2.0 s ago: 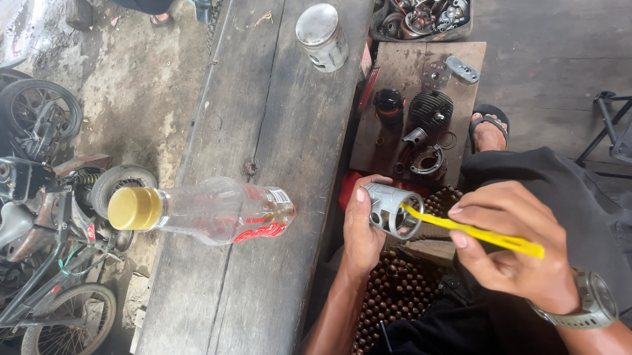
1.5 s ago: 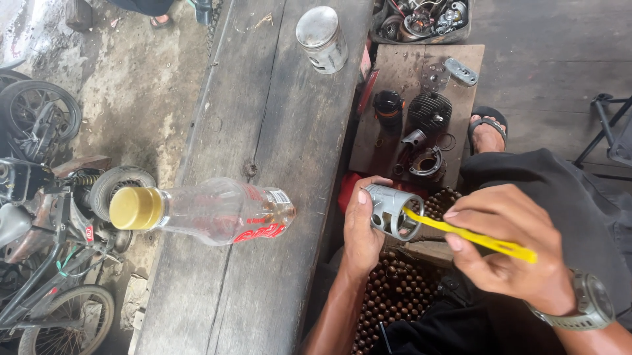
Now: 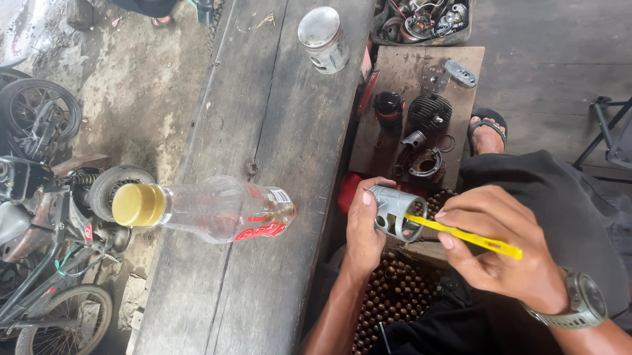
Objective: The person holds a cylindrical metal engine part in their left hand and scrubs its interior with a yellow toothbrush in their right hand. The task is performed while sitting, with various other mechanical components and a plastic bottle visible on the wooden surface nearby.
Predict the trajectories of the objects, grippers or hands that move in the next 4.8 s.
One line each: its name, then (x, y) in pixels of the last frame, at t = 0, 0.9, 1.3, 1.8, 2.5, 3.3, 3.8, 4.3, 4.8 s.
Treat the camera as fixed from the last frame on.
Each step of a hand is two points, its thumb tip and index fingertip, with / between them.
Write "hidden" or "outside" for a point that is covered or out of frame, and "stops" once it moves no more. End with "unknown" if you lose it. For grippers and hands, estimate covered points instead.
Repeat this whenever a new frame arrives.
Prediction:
right hand: (443, 234)/(441, 221) (450, 234)/(453, 222) (441, 232)/(440, 222) (444, 233)/(444, 222) (453, 232)/(457, 219) (451, 232)/(453, 212) (452, 232)/(455, 214) (455, 233)/(458, 220) (453, 232)/(454, 216)

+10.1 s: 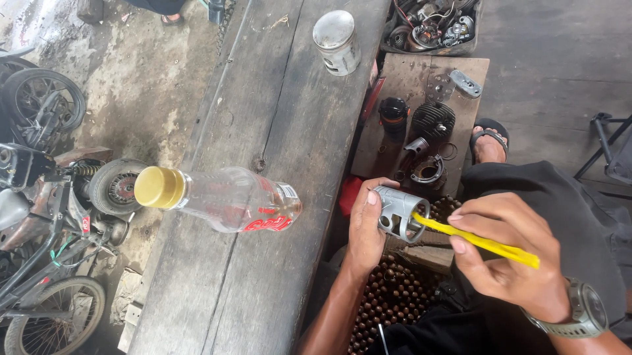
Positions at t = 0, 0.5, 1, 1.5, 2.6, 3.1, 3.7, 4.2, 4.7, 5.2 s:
right hand: (455, 237)/(455, 224) (462, 237)/(462, 226) (462, 236)/(463, 223) (461, 234)/(462, 221) (447, 237)/(445, 228) (447, 237)/(443, 226) (456, 238)/(455, 226) stops

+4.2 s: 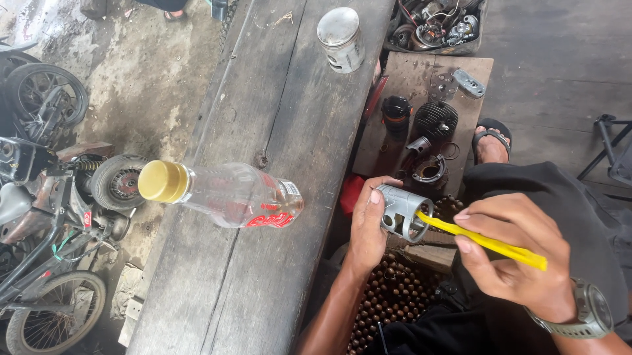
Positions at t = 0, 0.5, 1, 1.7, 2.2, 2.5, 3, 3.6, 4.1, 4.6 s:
right hand: (461, 235)/(461, 224) (460, 236)/(458, 225) (460, 237)/(458, 226) (452, 236)/(449, 225) (451, 236)/(448, 224) (452, 236)/(451, 225) (452, 237)/(449, 224) (460, 236)/(460, 220) stops

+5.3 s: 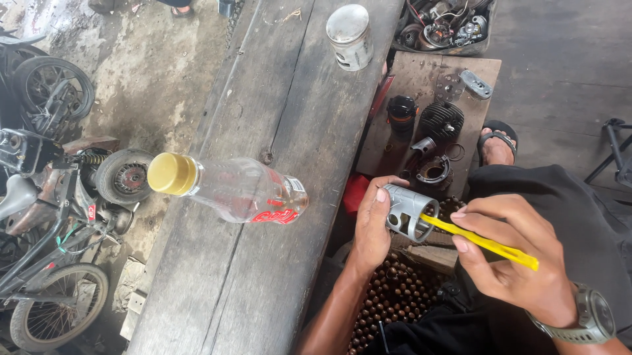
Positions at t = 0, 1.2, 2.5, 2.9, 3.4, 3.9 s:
right hand: (460, 236)/(459, 220) (474, 233)/(475, 222) (467, 238)/(467, 224) stops

